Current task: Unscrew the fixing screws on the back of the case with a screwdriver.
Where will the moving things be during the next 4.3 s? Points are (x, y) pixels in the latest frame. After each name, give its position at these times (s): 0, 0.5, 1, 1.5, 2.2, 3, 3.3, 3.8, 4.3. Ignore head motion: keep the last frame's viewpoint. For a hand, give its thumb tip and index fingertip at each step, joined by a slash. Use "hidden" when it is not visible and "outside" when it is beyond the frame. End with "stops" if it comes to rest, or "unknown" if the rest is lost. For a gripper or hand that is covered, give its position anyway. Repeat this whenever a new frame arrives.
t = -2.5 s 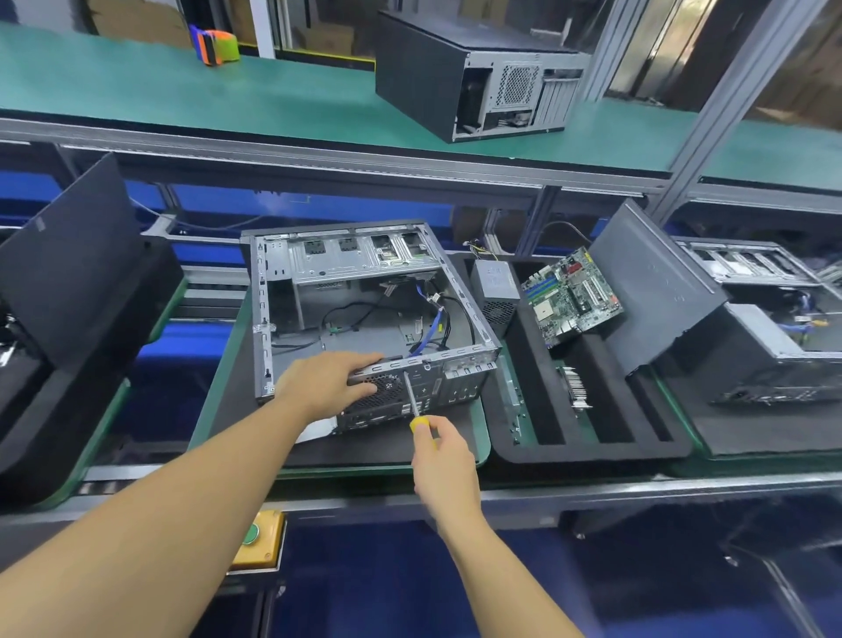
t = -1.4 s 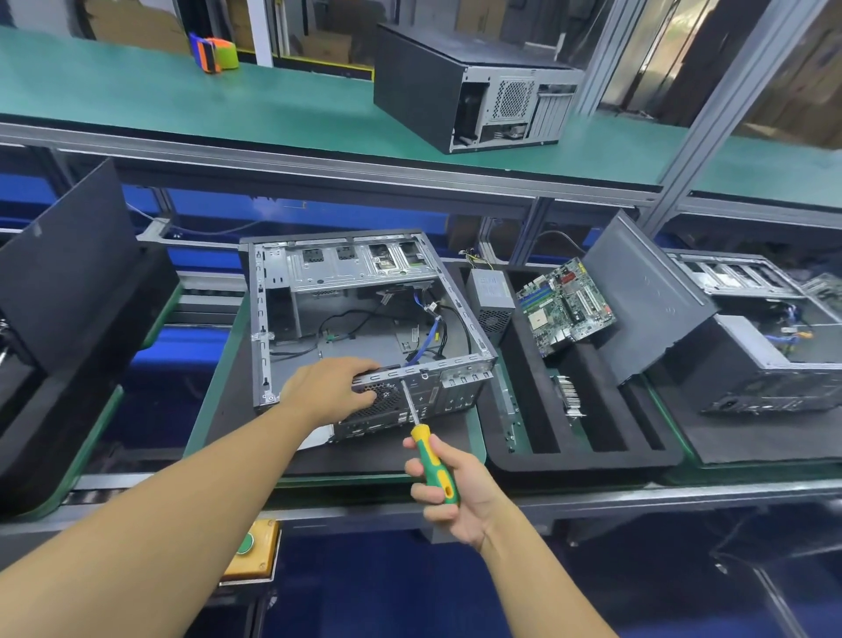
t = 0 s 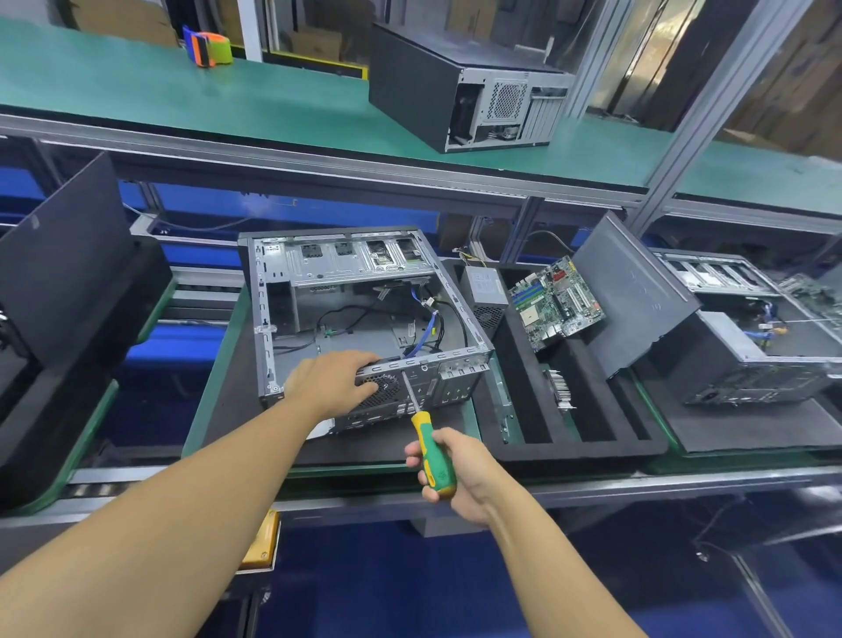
left hand: (377, 379)/(378, 353) (376, 378)/(379, 356) (376, 378)/(378, 355) (377, 377)/(379, 356) (376, 378)/(377, 355) (377, 379)/(379, 356) (371, 381)/(376, 347) (435, 398)/(431, 416) (431, 400)/(435, 406)
right hand: (430, 437)/(406, 455) (426, 429)/(413, 446) (413, 437)/(425, 442) (421, 439)/(434, 445) (418, 444)/(432, 436) (433, 433)/(414, 449) (421, 446)/(423, 444) (436, 442)/(428, 438) (444, 444)/(422, 459)

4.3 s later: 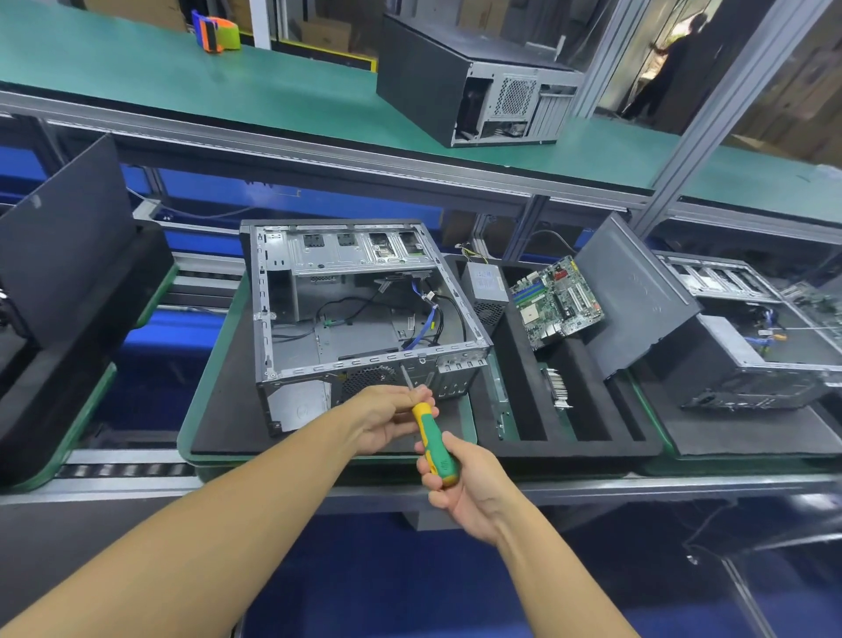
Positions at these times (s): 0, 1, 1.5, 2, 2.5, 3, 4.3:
green and yellow screwdriver: (429, 424) (437, 425) (429, 425) (435, 425) (501, 403) (616, 346) (407, 399)
left hand: (428, 393)/(432, 399) (435, 418)/(439, 410) (409, 375)/(417, 382) (407, 368)/(411, 371) (440, 375)/(442, 376) (521, 428)/(528, 432) (348, 352)/(360, 355)
right hand: (439, 437)/(417, 451) (426, 434)/(434, 435) (427, 441)/(434, 433) (427, 449)/(442, 426) (506, 425)/(490, 408) (614, 365)/(603, 346) (402, 402)/(400, 409)

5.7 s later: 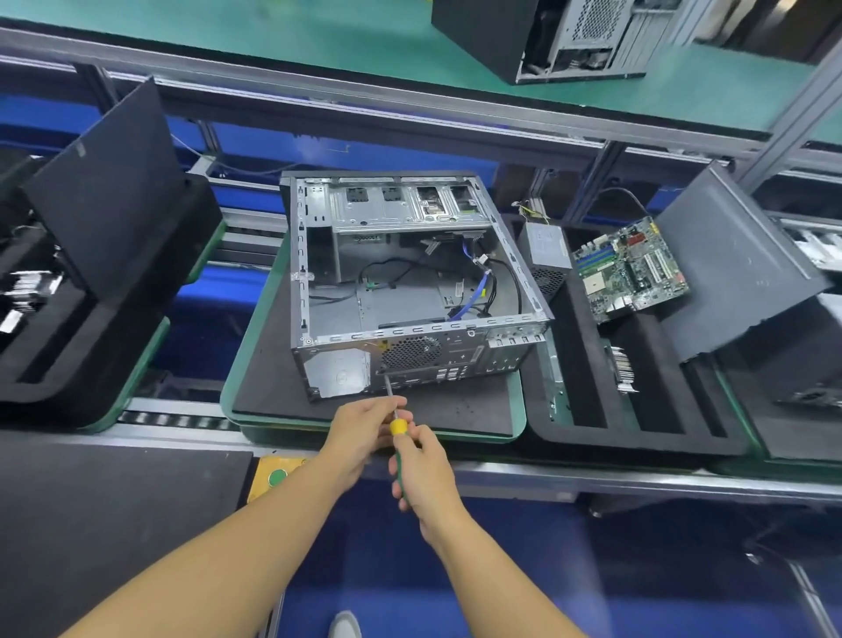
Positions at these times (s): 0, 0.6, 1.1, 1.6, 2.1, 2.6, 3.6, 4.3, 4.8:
green and yellow screwdriver: (399, 428) (397, 430) (396, 428) (397, 430) (401, 427) (402, 450) (399, 448) (402, 446) (408, 441)
left hand: (396, 403)/(407, 402) (394, 407)/(404, 404) (393, 404)/(405, 403) (395, 405)/(405, 403) (400, 402)/(409, 403) (402, 417)/(406, 422) (410, 428)/(412, 443) (418, 431)/(416, 446) (406, 437)/(417, 435)
right hand: (400, 428)/(391, 438) (398, 428)/(390, 441) (397, 429)/(390, 440) (398, 428)/(391, 437) (398, 433)/(404, 441) (405, 446)/(381, 469) (399, 456)/(394, 472) (405, 467)/(405, 476) (423, 455)/(400, 465)

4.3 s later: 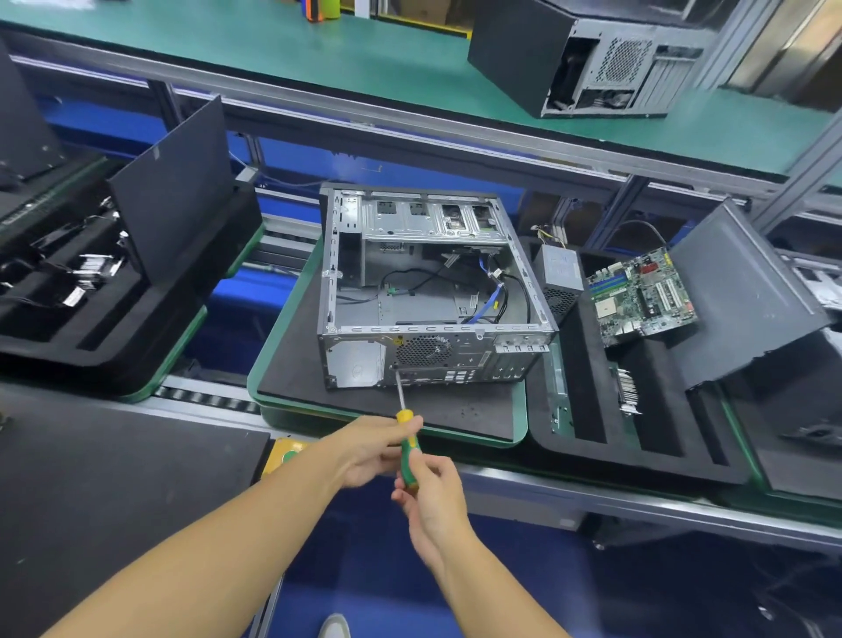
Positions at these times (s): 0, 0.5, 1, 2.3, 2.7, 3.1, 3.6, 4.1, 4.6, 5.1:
green and yellow screwdriver: (408, 434) (414, 431) (409, 433) (404, 437) (407, 435) (412, 433) (408, 436) (411, 437) (414, 428) (556, 418)
left hand: (424, 421)/(421, 436) (412, 426)/(423, 426) (418, 430)/(416, 430) (414, 424)/(408, 423) (423, 423)/(419, 438) (412, 429)/(419, 424) (405, 436)/(411, 423) (424, 432)/(422, 427) (403, 367)/(403, 372) (488, 400)/(489, 405)
right hand: (409, 453)/(408, 463) (427, 444)/(405, 451) (429, 446)/(399, 465) (413, 440)/(386, 457) (394, 456)/(407, 461) (419, 436)/(394, 457) (419, 446)/(393, 453) (417, 437)/(401, 445) (420, 450)/(423, 444) (562, 438)/(550, 419)

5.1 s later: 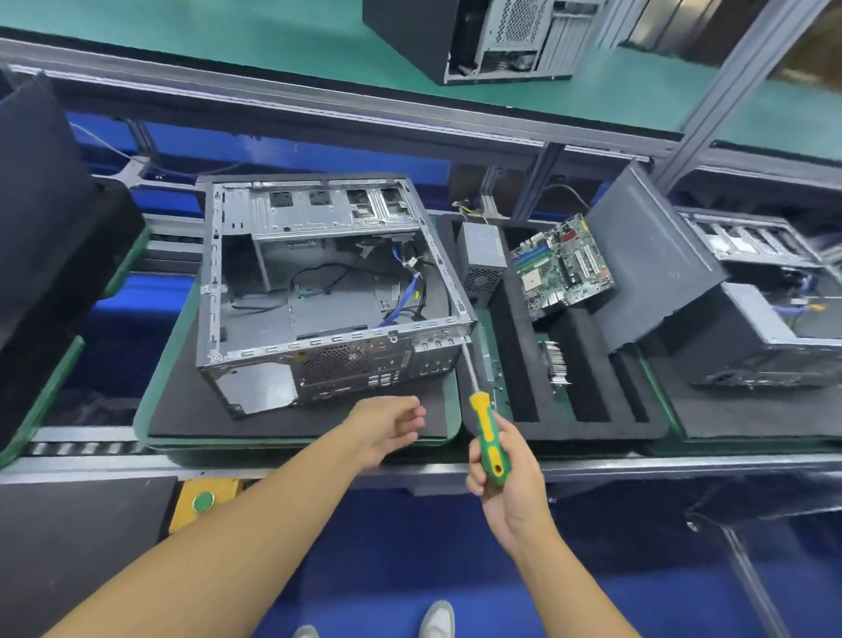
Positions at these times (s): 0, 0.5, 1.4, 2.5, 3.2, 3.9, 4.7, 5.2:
green and yellow screwdriver: (484, 414) (601, 354) (385, 443) (380, 429) (385, 438) stops
left hand: (417, 402)/(419, 406) (510, 405)/(514, 406) (325, 357)/(337, 327) (344, 358)/(337, 335) (345, 356)/(339, 330) (344, 356)/(334, 336) (346, 355)/(334, 337) (342, 359)/(341, 319)
right hand: (492, 435)/(478, 416) (603, 374)/(590, 355) (384, 450)/(376, 453) (383, 427)/(376, 439) (381, 435)/(368, 452) (385, 434)/(367, 449) (386, 433)/(373, 448) (391, 445)/(364, 458)

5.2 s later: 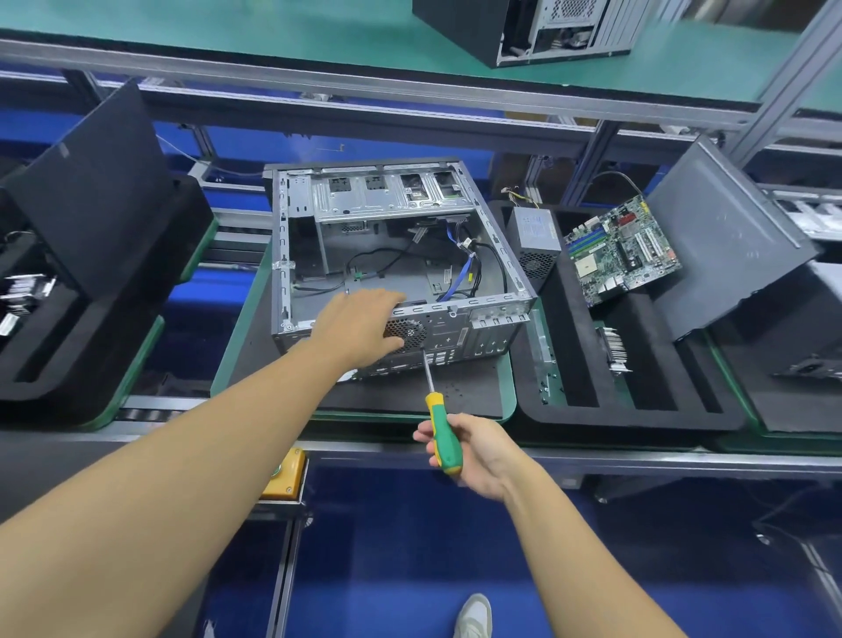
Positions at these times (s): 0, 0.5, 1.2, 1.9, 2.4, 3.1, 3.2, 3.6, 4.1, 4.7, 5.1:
green and yellow screwdriver: (438, 414) (436, 402) (442, 414) (446, 414) (442, 412) (444, 415) (443, 415) (443, 412) (445, 412) (470, 424) (470, 423)
left hand: (398, 335)/(397, 297) (459, 408)/(454, 425) (459, 406)/(452, 419) (454, 411)/(455, 410) (453, 407)/(451, 408) (452, 413)/(452, 407) (446, 405)/(452, 407) (424, 350)/(426, 358) (427, 353)/(428, 357) (422, 356)/(432, 356) (426, 354)/(435, 354)
right hand: (446, 420)/(420, 432) (435, 425)/(440, 426) (434, 437)/(457, 451) (453, 419)/(441, 441) (443, 421)/(434, 431) (456, 422)/(435, 425) (451, 426)/(441, 427) (449, 432)/(447, 430) (453, 434)/(453, 430) (489, 446)/(481, 446) (487, 443)/(480, 443)

